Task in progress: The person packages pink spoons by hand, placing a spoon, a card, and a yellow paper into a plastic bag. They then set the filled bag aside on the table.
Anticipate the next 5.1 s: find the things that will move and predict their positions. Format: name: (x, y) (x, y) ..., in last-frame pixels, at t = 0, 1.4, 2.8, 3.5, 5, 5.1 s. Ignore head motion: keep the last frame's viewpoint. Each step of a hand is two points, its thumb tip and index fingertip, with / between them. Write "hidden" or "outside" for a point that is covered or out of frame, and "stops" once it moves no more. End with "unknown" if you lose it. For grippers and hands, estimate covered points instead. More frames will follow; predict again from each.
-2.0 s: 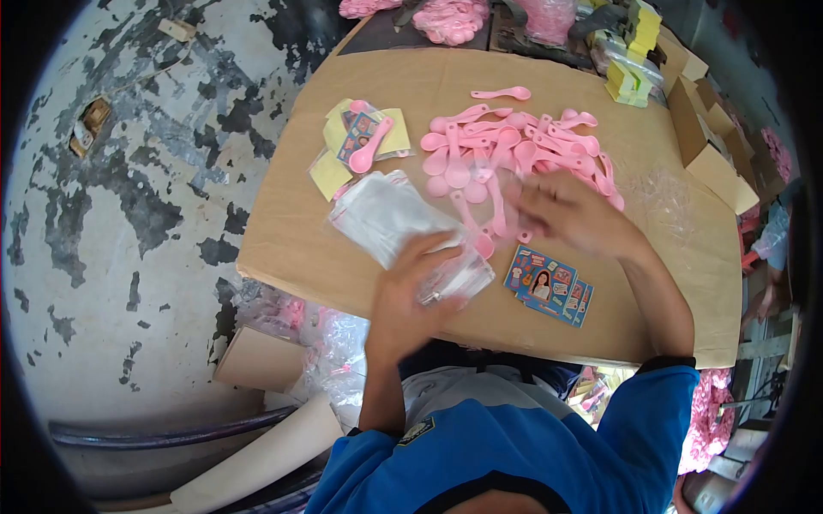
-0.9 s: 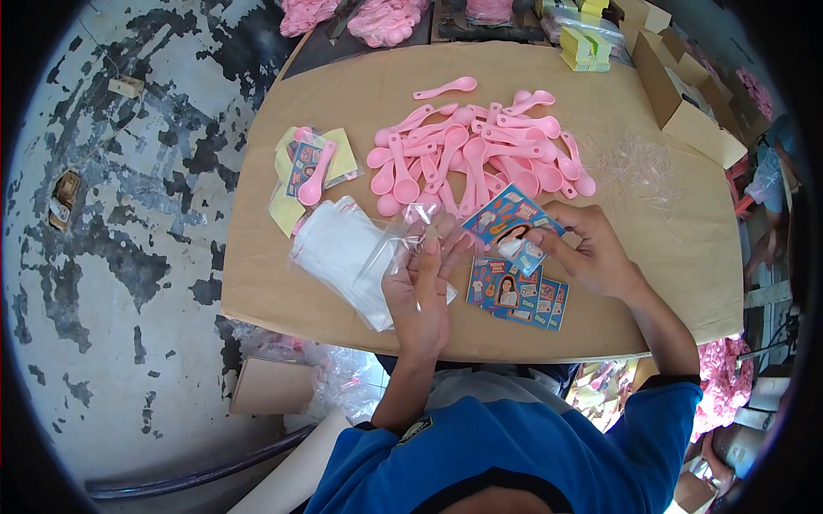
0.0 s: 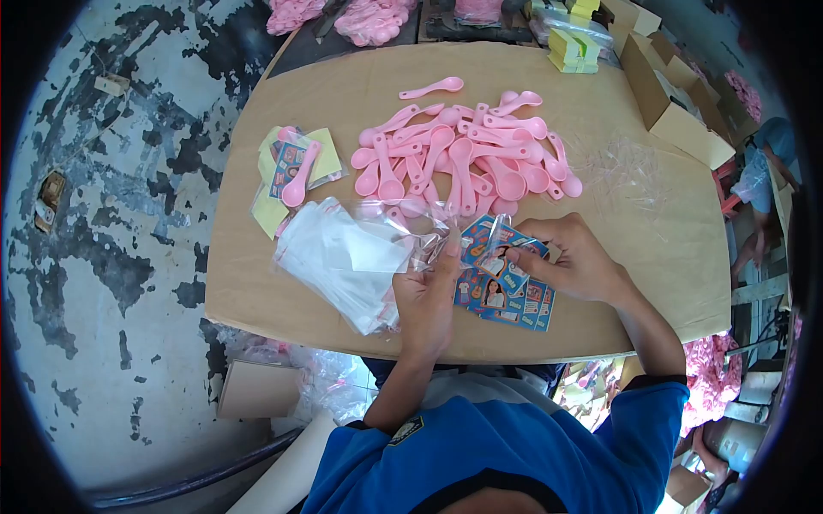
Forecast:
clear plastic bag: (390, 243) (419, 261) (420, 394) (468, 420) (427, 303) (384, 256)
blue printed card with yellow back: (503, 251) (510, 260) (387, 395) (417, 407) (382, 319) (347, 274)
pink plastic spoon: hidden hidden (507, 180) (479, 143) (529, 137) (540, 143)
left hand: (448, 246)/(446, 224) (455, 250)/(452, 230) (475, 411)/(496, 369) (459, 502)/(531, 467) (468, 402)/(467, 303) (411, 306)/(381, 226)
right hand: (515, 256)/(505, 248) (525, 263)/(516, 255) (499, 199)/(510, 191) (503, 154)/(498, 147) (555, 136)/(544, 132) (563, 137)/(551, 133)

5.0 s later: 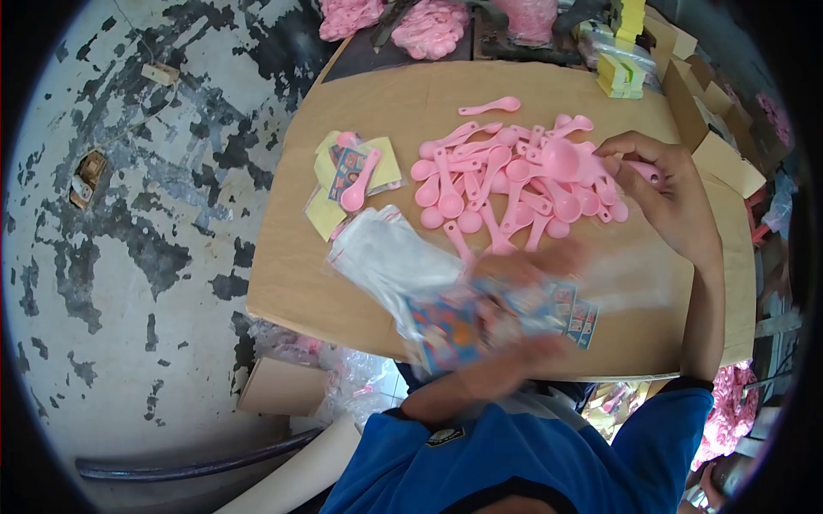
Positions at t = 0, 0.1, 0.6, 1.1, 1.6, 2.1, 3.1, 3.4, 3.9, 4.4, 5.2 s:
clear plastic bag: (514, 308) (466, 266) (472, 256) (587, 214) (549, 298) (527, 312) (528, 300) (542, 305) (539, 307) (542, 292) (541, 298)
blue printed card with yellow back: (473, 321) (431, 280) (441, 265) (577, 214) (551, 315) (524, 339) (525, 329) (538, 320) (534, 323) (536, 312) (537, 308)
pink plastic spoon: (592, 164) (601, 172) (551, 237) (595, 226) (534, 287) (523, 297) (527, 268) (538, 285) (537, 284) (534, 270) (541, 264)
left hand: (542, 398)/(549, 309) (493, 311)/(466, 237) (478, 274)/(451, 213) (524, 252)/(452, 188) (581, 307)/(585, 272) (522, 263)/(523, 240) (527, 258)/(535, 243) (543, 254)/(549, 238) (540, 256)/(548, 241) (540, 267)/(536, 241) (538, 258)/(547, 249)
right hand: (614, 165)/(604, 160) (623, 167)/(611, 162) (588, 241)/(576, 223) (640, 212)/(647, 212) (588, 216)/(582, 205) (543, 258)/(542, 235) (685, 165)/(678, 148) (562, 290)/(555, 260) (576, 272)/(563, 257) (571, 264)/(559, 257) (571, 263)/(561, 248)

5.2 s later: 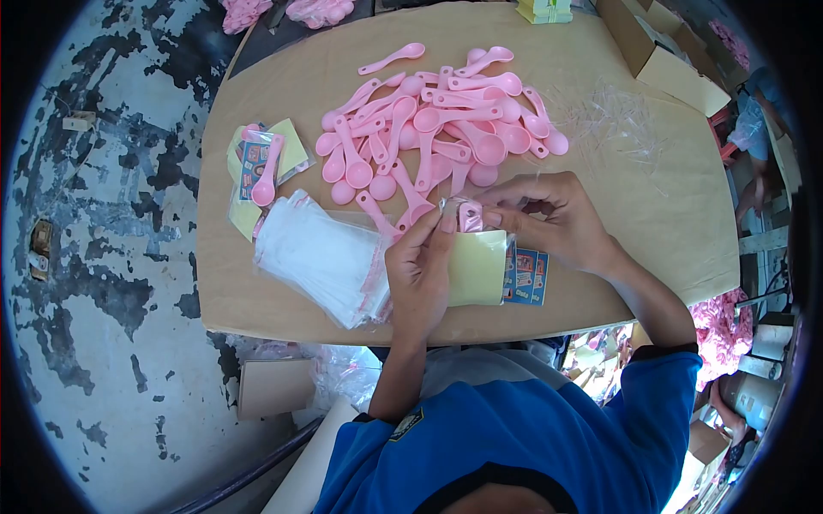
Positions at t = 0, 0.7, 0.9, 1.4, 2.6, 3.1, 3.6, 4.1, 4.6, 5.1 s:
clear plastic bag: (478, 256) (498, 260) (501, 268) (506, 274) (267, 177) stops
blue printed card with yellow back: (476, 267) (499, 269) (502, 277) (507, 284) (263, 175) stops
pink plastic spoon: (471, 218) (484, 232) (489, 235) (488, 238) (273, 182) stops
clear plastic bag: hidden hidden hidden hidden (328, 253) (329, 265) (321, 265) (402, 265) (473, 281) (439, 266)
blue printed card with yellow back: (509, 267) (509, 267) (509, 267) (509, 267) (509, 267) (480, 254) (471, 222) (452, 246) (439, 309) (404, 279)
left hand: (450, 218)/(462, 205) (460, 238)/(474, 227) (459, 248)/(479, 244) (480, 266)/(462, 265) (346, 303)/(338, 277) (390, 248)/(376, 218) (385, 237)/(371, 206) (463, 249)/(453, 220) (500, 305)/(471, 241) (471, 274)/(429, 223)
right hand: (493, 218)/(478, 201) (533, 219)/(506, 222) (538, 225)/(514, 228) (549, 233)/(529, 245) (357, 203)/(363, 202) (492, 249)/(494, 230) (491, 236)/(483, 228) (495, 255)/(484, 254) (500, 264)/(492, 259) (476, 125)/(466, 106)

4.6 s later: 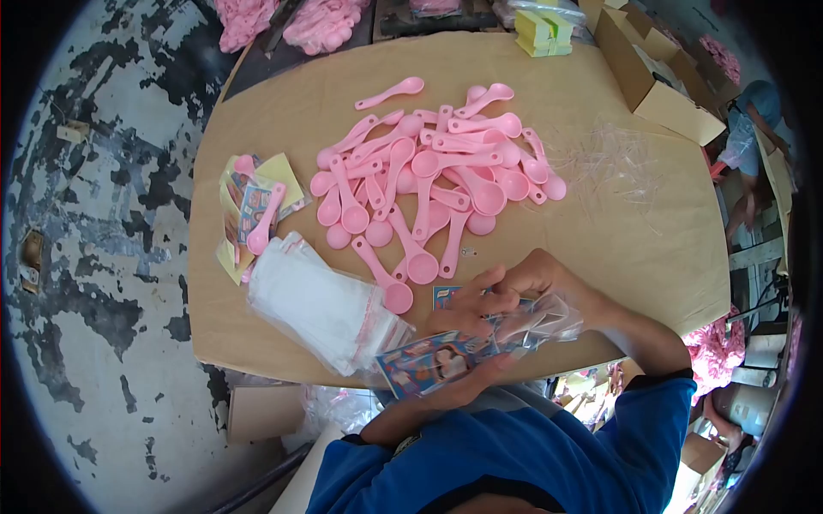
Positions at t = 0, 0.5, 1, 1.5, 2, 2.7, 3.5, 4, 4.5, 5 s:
clear plastic bag: (473, 344) (438, 323) (369, 328) (459, 266) (418, 209) (438, 264) (446, 289) (451, 273) (439, 252) (453, 241)
blue printed card with yellow back: (437, 361) (403, 334) (340, 350) (416, 278) (417, 234) (435, 280) (441, 305) (442, 295) (437, 268) (451, 262)
pink plastic spoon: hidden hidden (528, 197) (402, 321) (408, 190) (422, 245) (438, 259) (438, 257) (428, 226) (439, 222)
left hand: (499, 366)/(473, 307) (471, 334)/(430, 286) (397, 346)/(338, 291) (334, 365)/(321, 263) (444, 255)/(465, 208) (401, 216)/(420, 206) (424, 238)/(443, 219) (422, 227)/(439, 219) (410, 202)/(436, 199) (416, 212)/(438, 204)
right hand: (499, 323)/(491, 317) (476, 171)/(466, 151) (534, 207)/(516, 193) (561, 214)/(535, 204) (442, 135)/(437, 133) (424, 201)/(408, 180) (427, 226)/(423, 206) (475, 181)/(471, 175) (615, 124)/(607, 109) (454, 231)/(444, 214)

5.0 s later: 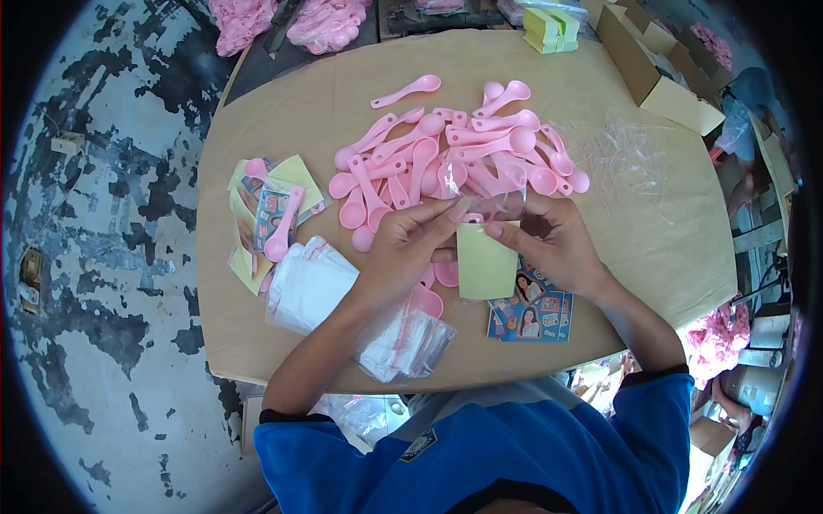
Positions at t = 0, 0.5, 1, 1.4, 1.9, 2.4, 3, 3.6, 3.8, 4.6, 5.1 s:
clear plastic bag: (487, 238) (488, 253) (487, 271) (487, 267) (255, 183) (267, 203) stops
blue printed card with yellow back: (487, 260) (488, 258) (486, 275) (487, 269) (255, 179) (267, 200) stops
pink plastic spoon: (473, 220) (482, 209) (466, 321) (464, 319) (250, 228) (256, 236) stops
clear plastic bag: hidden hidden hidden hidden (339, 312) (351, 331) (391, 179) (378, 166) (382, 166) (443, 211) (447, 258)
blue printed card with yellow back: (527, 288) (527, 288) (527, 288) (527, 288) (527, 288) (527, 288) (514, 289) (492, 224) (479, 233) (455, 229) (429, 254)
left hand: (456, 210)/(473, 201) (460, 216)/(475, 201) (449, 238)/(470, 241) (473, 254)/(461, 240) (235, 158)/(236, 145) (375, 328)/(375, 323) (415, 183)/(444, 176) (419, 189)/(428, 168) (428, 196)/(434, 174) (476, 243)/(471, 197) (486, 284)/(483, 225)
right hand: (494, 228)/(482, 212) (504, 216)/(487, 202) (539, 243)/(519, 248) (549, 237)/(519, 244) (402, 289)/(402, 269) (394, 276)/(401, 270) (517, 288)/(506, 261) (504, 228)/(488, 224) (491, 246)/(482, 239) (494, 250)/(480, 242) (492, 254)/(481, 254)

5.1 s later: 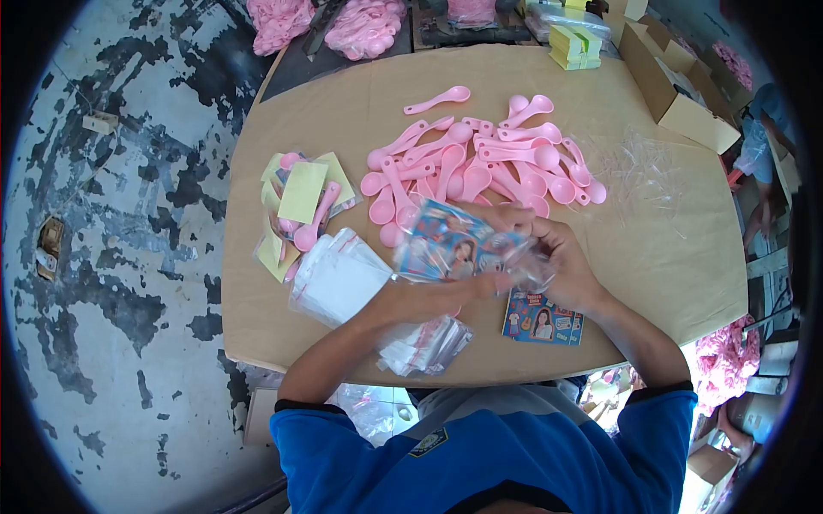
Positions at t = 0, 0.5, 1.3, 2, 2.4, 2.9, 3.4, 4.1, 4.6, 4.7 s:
clear plastic bag: (469, 251) (397, 190) (415, 193) (424, 196) (496, 189) (509, 230) (484, 206) (508, 275) (493, 303) (495, 307)
blue printed card with yellow back: (453, 247) (368, 186) (372, 188) (387, 194) (475, 174) (515, 222) (480, 244) (495, 306) (482, 331) (483, 335)
pink plastic spoon: (468, 260) (468, 260) (483, 276) (524, 213) (562, 200) (508, 221) (489, 216) (510, 253) (509, 279) (511, 284)
left hand: (504, 275)/(504, 222) (414, 187)/(399, 152) (413, 186)/(399, 144) (417, 191)/(405, 145) (446, 201)/(439, 155) (515, 296)/(489, 188) (501, 273)/(505, 223) (475, 230)/(488, 196) (484, 253)/(493, 214) (487, 257)/(499, 216)
right hand: (511, 250)/(501, 251) (514, 235)/(506, 232) (502, 276)/(480, 266) (534, 240)/(521, 195) (589, 204)/(582, 191) (563, 207)/(555, 196) (579, 188)/(578, 146) (530, 206)/(535, 190) (512, 230)/(504, 212) (515, 226)/(512, 213)

